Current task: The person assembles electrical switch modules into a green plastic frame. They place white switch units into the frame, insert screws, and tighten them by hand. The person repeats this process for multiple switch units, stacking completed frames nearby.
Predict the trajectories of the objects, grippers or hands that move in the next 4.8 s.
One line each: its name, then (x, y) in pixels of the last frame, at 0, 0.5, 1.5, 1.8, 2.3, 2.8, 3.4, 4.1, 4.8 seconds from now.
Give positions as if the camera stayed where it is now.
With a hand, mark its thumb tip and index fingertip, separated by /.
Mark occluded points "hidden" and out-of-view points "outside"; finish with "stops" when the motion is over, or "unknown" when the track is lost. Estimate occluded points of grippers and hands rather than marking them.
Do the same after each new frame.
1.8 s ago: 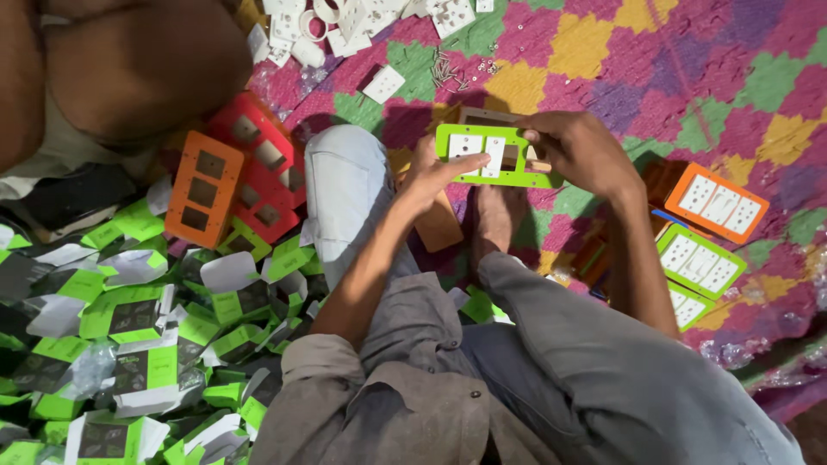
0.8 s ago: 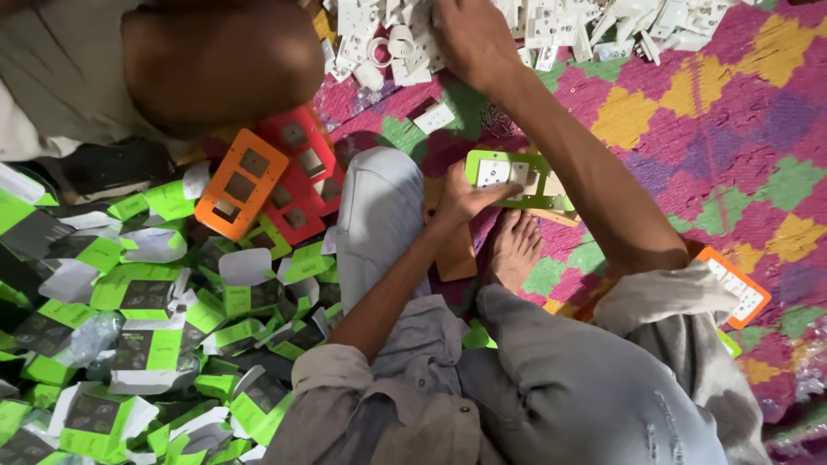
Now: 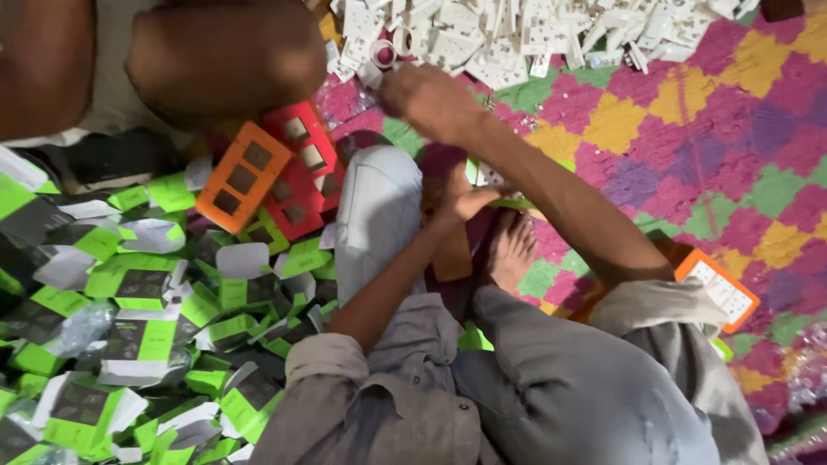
green plastic switch frame: (512, 191) (524, 169) (506, 147) (507, 155) (505, 168) (510, 165) (486, 143) (441, 98) (480, 130)
white switch module: hidden hidden (558, 173) (543, 179) (528, 175) (527, 171) (498, 143) (449, 95) (491, 130)
left hand: (499, 165)/(500, 150) (518, 180)/(498, 150) (483, 148)/(476, 140) (478, 144)/(473, 138) (487, 152)/(481, 151) (476, 147)/(472, 142) (454, 135)/(438, 125) (395, 111)/(380, 108) (470, 142)/(456, 122)
right hand: (405, 105)/(382, 85) (351, 88)/(332, 72) (540, 181)/(555, 154) (533, 187)/(547, 159) (523, 187)/(550, 150) (536, 178)/(578, 153) (570, 155)/(579, 143) (498, 127)/(502, 114) (567, 152)/(572, 149)

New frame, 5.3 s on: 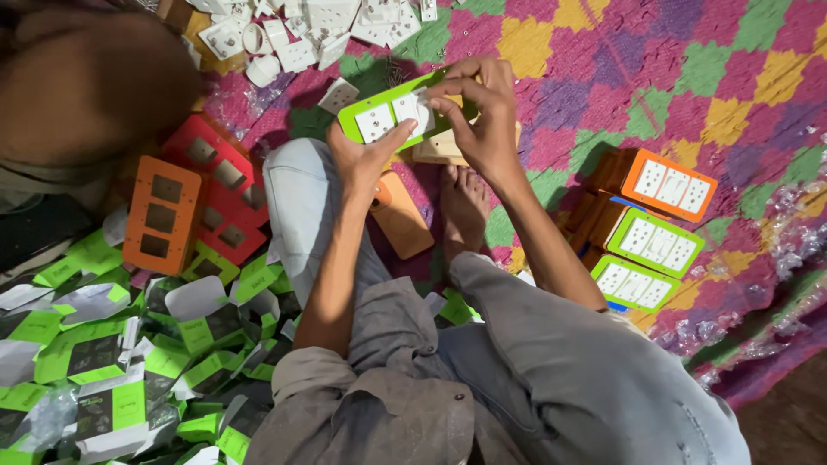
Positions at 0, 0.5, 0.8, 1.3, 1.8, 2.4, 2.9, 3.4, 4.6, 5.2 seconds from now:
green plastic switch frame: (404, 114) (410, 113) (416, 112) (418, 117) (418, 119) (418, 120) (416, 120) (417, 112) (417, 140) (418, 139)
white switch module: (420, 108) (424, 110) (431, 109) (431, 114) (431, 116) (431, 118) (429, 117) (427, 109) hidden (426, 138)
left hand: (410, 123)/(394, 108) (414, 126)/(389, 111) (417, 128)/(391, 112) (417, 130)/(391, 113) (420, 135)/(394, 116) (418, 134)/(390, 116) (418, 132)/(392, 112) (417, 125)/(392, 111) (418, 137)/(393, 128) (420, 138)/(398, 130)
right hand: (432, 104)/(432, 92) (427, 110)/(427, 95) (431, 105)/(451, 78) (431, 116)/(449, 85) (435, 116)/(449, 91) (437, 119)/(449, 94) (435, 115)/(448, 91) (429, 110)/(440, 98) (429, 136)/(435, 125) (430, 137)/(437, 119)

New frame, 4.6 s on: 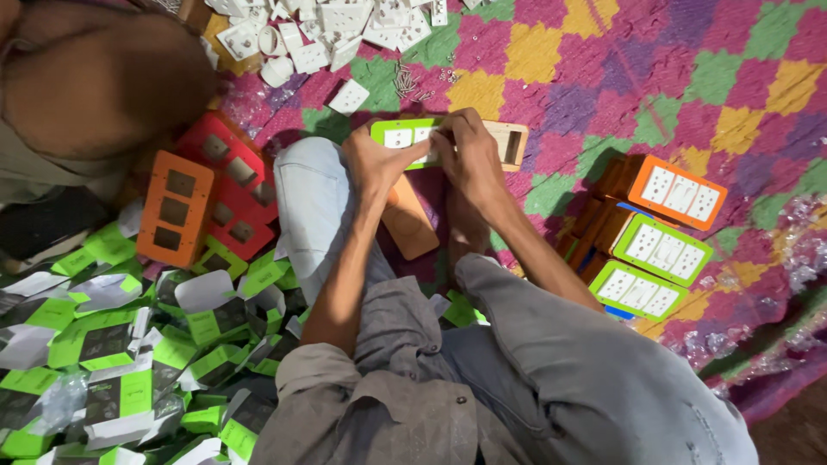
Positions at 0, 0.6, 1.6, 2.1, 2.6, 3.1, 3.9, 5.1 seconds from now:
left hand: (426, 139)/(401, 129) (428, 140)/(406, 132) (428, 139)/(410, 133) (431, 140)/(412, 134) (437, 131)/(404, 122) (439, 133)/(410, 127) (440, 134)/(404, 112) (431, 140)/(409, 131)
right hand: (436, 138)/(443, 128) (438, 139)/(445, 121) (451, 102)/(444, 90) (427, 81)/(419, 75) (421, 84)/(414, 71) (479, 84)/(476, 69) (470, 131)/(471, 126) (446, 138)/(449, 128)

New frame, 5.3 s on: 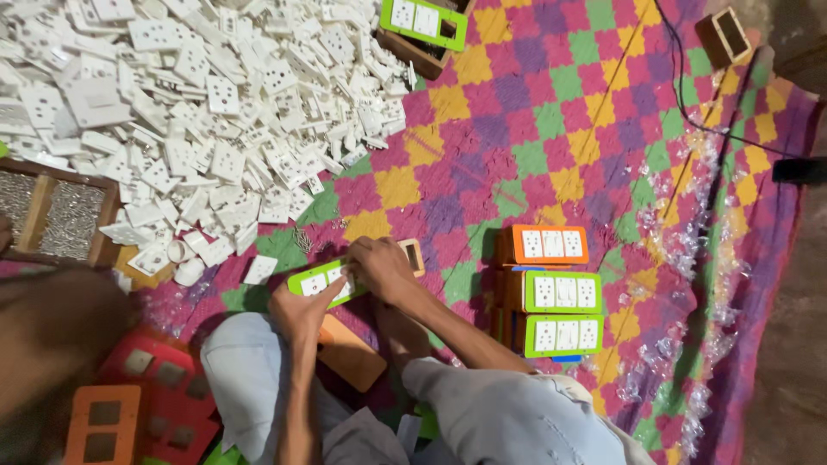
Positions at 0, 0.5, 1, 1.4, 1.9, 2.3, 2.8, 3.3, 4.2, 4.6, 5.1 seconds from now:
green plastic switch frame: (332, 279) (334, 280) (335, 281) (332, 278) (330, 279) (332, 271) (359, 261) (314, 261) (302, 259) (321, 262) (328, 265)
white switch module: (344, 276) (346, 278) (345, 279) (344, 276) (344, 276) (342, 268) (361, 260) (338, 257) (299, 252) (320, 254) (328, 257)
left hand: (342, 277)/(324, 278) (343, 277)/(324, 275) (343, 278)/(322, 278) (341, 275)/(319, 273) (340, 274)/(325, 269) (334, 276)/(321, 266) (375, 285)/(348, 246) (325, 261)/(307, 246) (280, 258)/(311, 247) (300, 257)/(323, 253) (305, 262)/(327, 259)
right hand: (353, 267)/(352, 259) (346, 274)/(351, 254) (347, 271)/(345, 256) (347, 269)/(346, 257) (351, 269)/(351, 257) (365, 244)/(358, 243) (385, 230)/(379, 242) (388, 219)/(378, 228) (361, 211)/(363, 207) (342, 244)/(337, 240) (339, 255)/(336, 250)

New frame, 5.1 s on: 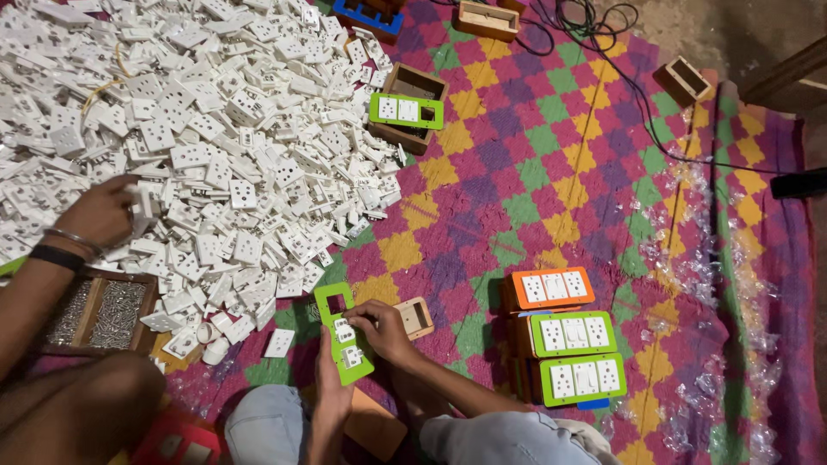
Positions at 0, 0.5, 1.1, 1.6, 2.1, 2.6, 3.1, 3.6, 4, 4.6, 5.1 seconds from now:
green plastic switch frame: (344, 332) (342, 333) (341, 335) (341, 329) (338, 330) (337, 330) (338, 330) (340, 331) (323, 329) stops
white switch module: (342, 324) (341, 325) (340, 328) (339, 326) (339, 327) (338, 328) (339, 328) (341, 330) (323, 327) stops
left hand: (322, 331)/(343, 326) (318, 333)/(341, 325) (318, 335)/(344, 326) (317, 337)/(341, 325) (314, 340)/(339, 326) (312, 341)/(338, 327) (313, 341)/(341, 326) (311, 342)/(346, 325) (298, 343)/(330, 323) stops
right hand: (352, 320)/(349, 316) (354, 322)/(351, 317) (355, 319)/(358, 319) (353, 319)/(349, 312) (350, 321)/(352, 313) (353, 323)/(350, 314) (349, 322)/(354, 312) (351, 332)/(356, 308) (347, 367)/(345, 319) stops

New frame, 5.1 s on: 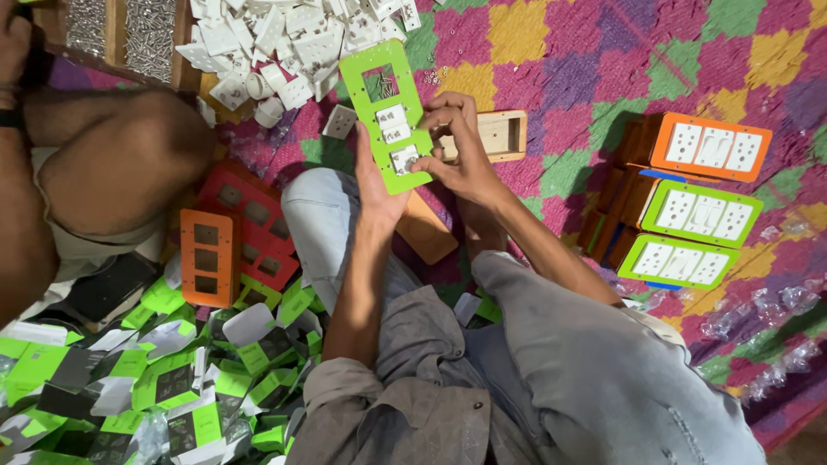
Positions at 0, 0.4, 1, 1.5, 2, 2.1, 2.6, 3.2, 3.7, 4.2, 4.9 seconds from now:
green plastic switch frame: (390, 118) (388, 118) (385, 118) (385, 117) (356, 132) (358, 133) (376, 125) (391, 120) (398, 120) (399, 121) (409, 123)
white switch module: (392, 116) (388, 117) (385, 117) (387, 116) (359, 128) (357, 132) (373, 122) (393, 118) (403, 120) (404, 121) (412, 124)
left hand: (355, 128)/(398, 112) (354, 129)/(395, 112) (351, 127)/(391, 109) (351, 126)/(393, 109) (357, 147)/(367, 112) (363, 148)/(366, 119) (360, 131)/(368, 113) (384, 125)/(374, 110) (395, 130)/(378, 121) (398, 131)/(384, 126) (405, 132)/(390, 123)
right hand: (407, 171)/(421, 112) (405, 171)/(417, 113) (404, 172)/(410, 114) (405, 171)/(412, 111) (435, 111)/(439, 98) (430, 99)/(430, 86) (396, 73)/(394, 68) (442, 111)/(442, 107) (426, 123)/(424, 120) (421, 126)/(424, 121) (431, 119)/(433, 115)

